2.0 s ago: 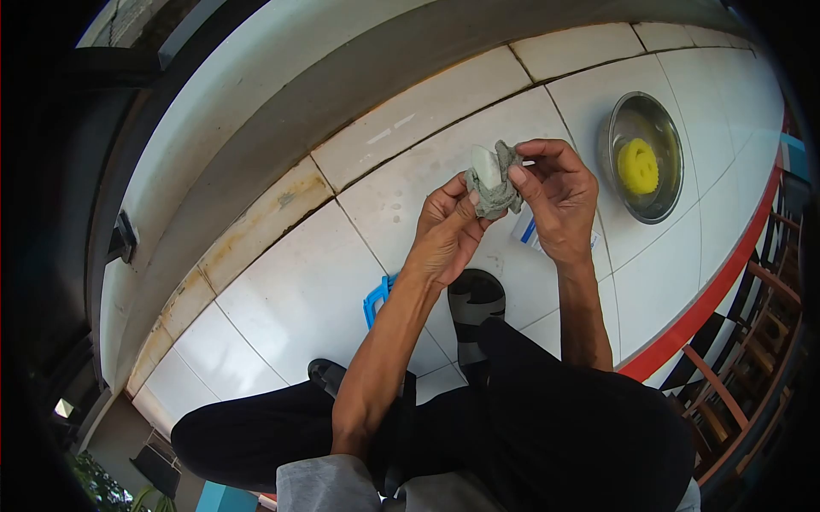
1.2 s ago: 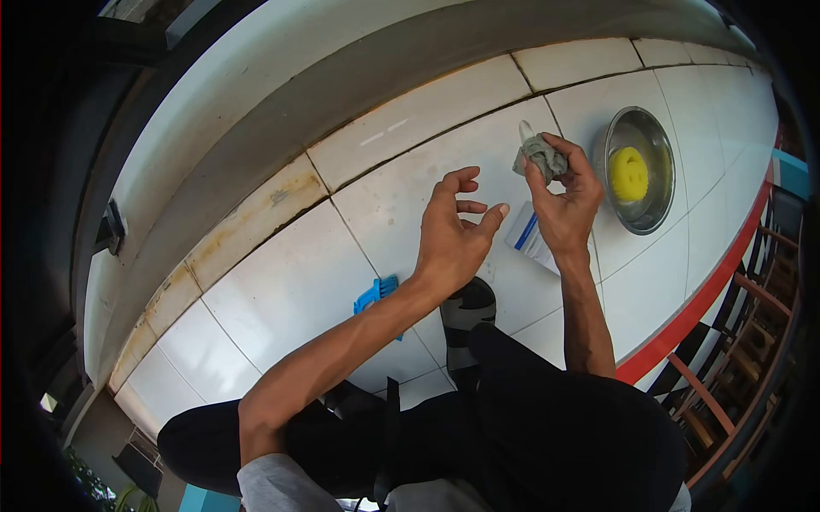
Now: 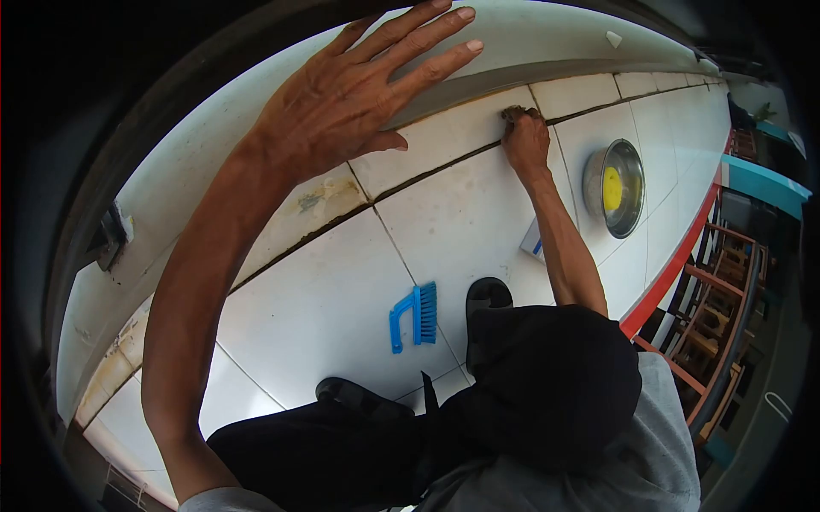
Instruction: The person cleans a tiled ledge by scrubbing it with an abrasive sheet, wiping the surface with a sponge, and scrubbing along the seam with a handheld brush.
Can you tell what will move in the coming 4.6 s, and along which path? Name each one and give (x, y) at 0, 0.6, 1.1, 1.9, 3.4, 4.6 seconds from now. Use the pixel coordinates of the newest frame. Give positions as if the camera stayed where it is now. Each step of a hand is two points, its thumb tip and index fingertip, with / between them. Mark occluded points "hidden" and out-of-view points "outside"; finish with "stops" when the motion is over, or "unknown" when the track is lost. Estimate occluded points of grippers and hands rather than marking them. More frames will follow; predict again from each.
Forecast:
gray abrasive sheet wrapped around a white block: (516, 116) (493, 133) (516, 116) (509, 118) (492, 120) (540, 103)
left hand: (401, 141)/(473, 43) (400, 138)/(470, 42) (397, 139)/(463, 40) (407, 169)/(465, 64) unknown
right hand: (510, 126)/(505, 119) (500, 144)/(497, 133) (510, 130)/(506, 124) (501, 133)/(501, 128) (497, 136)/(494, 127) (526, 122)/(525, 116)

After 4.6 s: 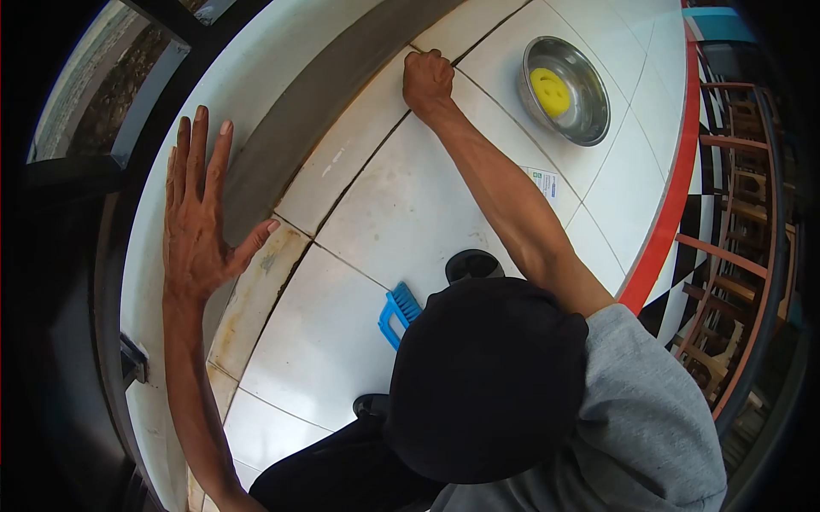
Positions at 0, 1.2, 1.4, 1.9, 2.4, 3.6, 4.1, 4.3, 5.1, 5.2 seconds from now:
gray abrasive sheet wrapped around a white block: (419, 56) (370, 124) (422, 56) (406, 69) (391, 85) (317, 187) (324, 183) (408, 76) (306, 201) (327, 162)
right hand: (417, 83)/(412, 77) (384, 134)/(378, 132) (412, 83)/(407, 79) (400, 90)/(398, 87) (390, 101)/(386, 98) (337, 182)/(334, 178) (346, 177)/(344, 173) (407, 90)/(405, 87) (325, 196)/(318, 192) (342, 168)/(333, 162)

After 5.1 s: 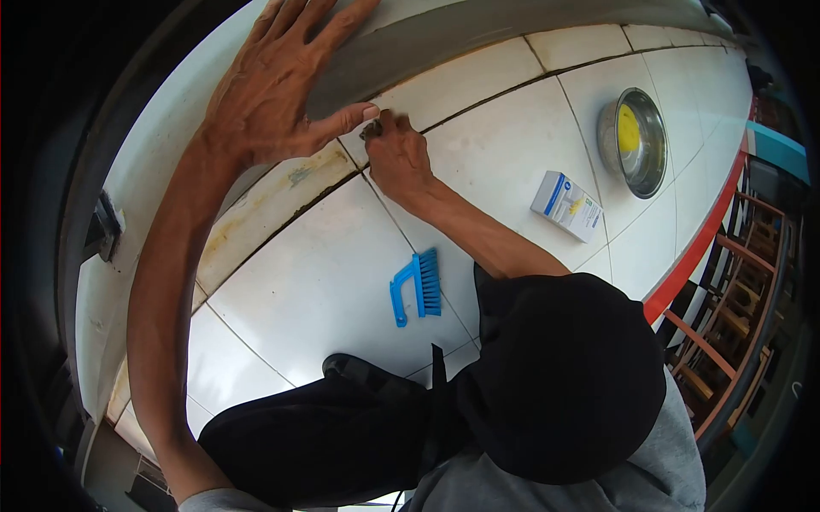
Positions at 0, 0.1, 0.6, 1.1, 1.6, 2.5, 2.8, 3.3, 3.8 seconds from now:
gray abrasive sheet wrapped around a white block: (375, 128) (414, 101) (395, 113) (379, 118) (376, 115) (409, 112) (406, 110) stops
left hand: (367, 113)/outside (364, 108)/outside (363, 95)/outside stops
right hand: (398, 132)/(391, 124) (426, 113)/(420, 104) (412, 122)/(410, 116) (397, 124)/(393, 118) (396, 122)/(392, 119) (428, 116)/(402, 109) (427, 114)/(400, 104) stops

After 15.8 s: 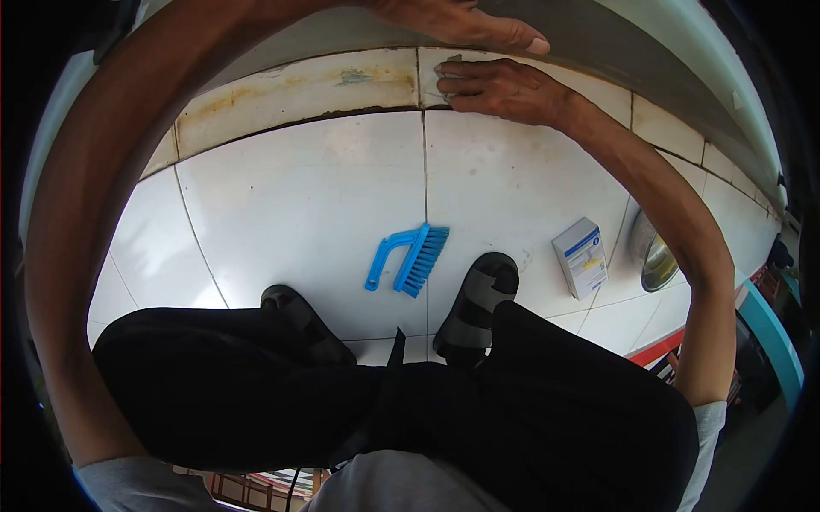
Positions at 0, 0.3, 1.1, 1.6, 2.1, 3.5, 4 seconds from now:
gray abrasive sheet wrapped around a white block: (448, 77) (537, 92) (444, 73) (454, 74) (615, 110) (639, 164) (591, 187)
left hand: (524, 44)/outside (522, 43)/outside (516, 46)/outside (522, 44)/outside (522, 43)/outside (599, 196)/(595, 122) (592, 199)/(579, 190)
right hand: (491, 98)/(470, 93) (560, 111)/(547, 109) (487, 92)/(462, 87) (505, 100)/(483, 95) (615, 115)/(617, 99) (658, 181)/(650, 166) (611, 223)/(612, 209)

